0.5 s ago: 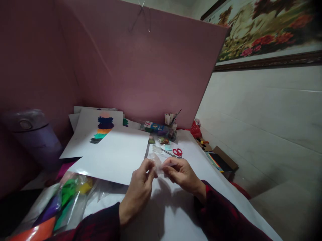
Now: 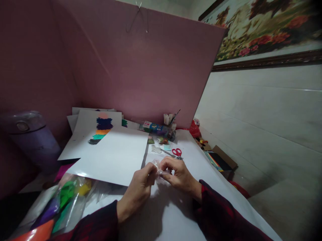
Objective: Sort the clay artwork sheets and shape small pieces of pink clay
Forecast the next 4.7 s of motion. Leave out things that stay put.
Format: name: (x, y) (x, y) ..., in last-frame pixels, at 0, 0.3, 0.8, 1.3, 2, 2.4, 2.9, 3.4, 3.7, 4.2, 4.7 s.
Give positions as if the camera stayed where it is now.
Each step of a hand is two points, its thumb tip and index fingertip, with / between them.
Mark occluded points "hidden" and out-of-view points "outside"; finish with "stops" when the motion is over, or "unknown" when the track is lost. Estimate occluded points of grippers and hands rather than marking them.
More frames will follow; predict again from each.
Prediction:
small clear bag with pale pink clay: (157, 167) (157, 171) (156, 171) (158, 175) (157, 176) (154, 169) (156, 172) (155, 169) (155, 169) (150, 172) (154, 168)
small clear plastic wrapper: (156, 150) (156, 150) (156, 150) (156, 150) (155, 146) (162, 173) (163, 180) hidden hidden hidden hidden
left hand: (156, 172)/(154, 180) (160, 178)/(158, 186) (158, 172)/(154, 181) (160, 175)/(157, 184) (156, 173)/(155, 183) (153, 168)/(153, 178) (159, 175)/(156, 184) (160, 175)/(155, 184) (158, 173)/(154, 181) (147, 169)/(143, 176) (154, 170)/(149, 178)
right hand: (160, 173)/(163, 173) (164, 175)/(165, 175) (159, 171)/(158, 170) (162, 177)/(162, 175) (158, 146)/(156, 148) (158, 173)/(163, 172) (161, 178)/(163, 177) (161, 173)/(162, 176) (160, 172)/(162, 173) (155, 178)/(153, 174) (158, 172)/(160, 175)

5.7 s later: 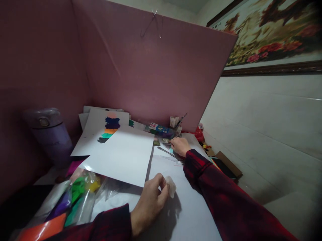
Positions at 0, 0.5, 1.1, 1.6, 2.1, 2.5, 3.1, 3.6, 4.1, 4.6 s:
small clear bag with pale pink clay: (171, 186) (166, 177) (163, 176) (163, 175) (164, 175) (165, 176) (163, 177) (163, 175) (165, 176) (166, 177)
small clear plastic wrapper: (168, 144) (170, 159) (167, 175) (166, 175) hidden hidden hidden hidden hidden hidden
left hand: (168, 183)/(164, 191) (164, 173)/(160, 182) (163, 170)/(159, 179) (164, 173)/(160, 182) (167, 176)/(163, 183) (165, 185)/(164, 192) (168, 191)/(165, 196) (165, 173)/(160, 183) (167, 192)/(164, 196) (168, 177)/(164, 186)
right hand: (173, 144)/(172, 146) (176, 156)/(175, 159) (172, 182)/(165, 173) (172, 179)/(167, 180) (171, 180)/(166, 181) (171, 183)/(168, 175) (171, 183)/(171, 183) (168, 179)/(167, 180) (170, 191)/(161, 177) (168, 181)/(163, 171)

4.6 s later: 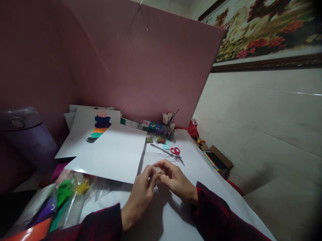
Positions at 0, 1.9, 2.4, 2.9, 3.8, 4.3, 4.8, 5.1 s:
blank white sheet: (113, 155) (115, 150) (167, 230) (162, 240) (144, 197) stops
small clear bag with pale pink clay: (158, 173) (170, 144) stops
right hand: (158, 177)/(154, 168) (141, 158)/(145, 158) unknown

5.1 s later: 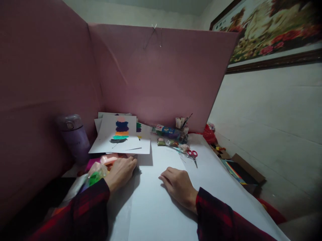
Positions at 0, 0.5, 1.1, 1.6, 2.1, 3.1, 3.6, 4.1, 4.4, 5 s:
bag of pink clay: hidden hidden hidden hidden hidden (130, 171) (115, 177) (114, 172) stops
bag of white clay: hidden hidden hidden hidden hidden hidden hidden (107, 186) (114, 181) (130, 167)
left hand: (130, 166)/(133, 168) (124, 149)/(132, 141) (121, 151)/(120, 151) (113, 144)/(115, 147) (115, 146)/(115, 148) (99, 198)/(103, 191) (103, 207)/(112, 189) (111, 203)/(122, 188) (138, 184)/(148, 186) (164, 164)/(160, 160)
right hand: (162, 177)/(163, 181) (164, 178)/(163, 182) (136, 157)/(129, 153) (128, 159)/(121, 147) (123, 164)/(119, 158) (122, 180)/(130, 167) (114, 182)/(117, 172) (143, 182)/(140, 181) (160, 184)/(155, 183) (165, 177)/(160, 172)

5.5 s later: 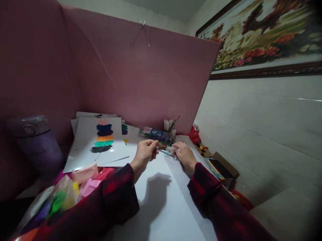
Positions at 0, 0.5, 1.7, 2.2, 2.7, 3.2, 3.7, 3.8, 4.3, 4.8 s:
small clear bag with pale pink clay: (174, 149) (173, 150) (165, 158) (160, 148) (154, 146) (154, 147) (155, 148) (156, 148) (169, 159) (164, 161)
left hand: (160, 141)/(159, 147) (163, 152)/(163, 152) (165, 156)/(160, 157) (159, 149)/(154, 151) (153, 147)/(148, 148) (154, 147)/(150, 149) (155, 147)/(150, 150) (155, 148)/(151, 150) (167, 157)/(161, 158) (166, 161)/(159, 160)
right hand: (178, 149)/(172, 147) (176, 153)/(170, 148) (166, 164)/(162, 156) (187, 150)/(186, 150) (185, 165)/(183, 165) (186, 162)/(183, 163) (185, 161)/(183, 161) (185, 162)/(183, 162) (167, 165)/(165, 157) (166, 166)/(163, 159)

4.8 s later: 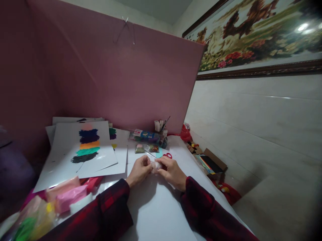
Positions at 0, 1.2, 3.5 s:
small clear bag with pale pink clay: (155, 165) (180, 153) (186, 177)
left hand: (157, 165)/(150, 165) (152, 157)/(150, 159) (105, 176)/(100, 183)
right hand: (157, 171)/(154, 164) (179, 154)/(181, 153) unknown

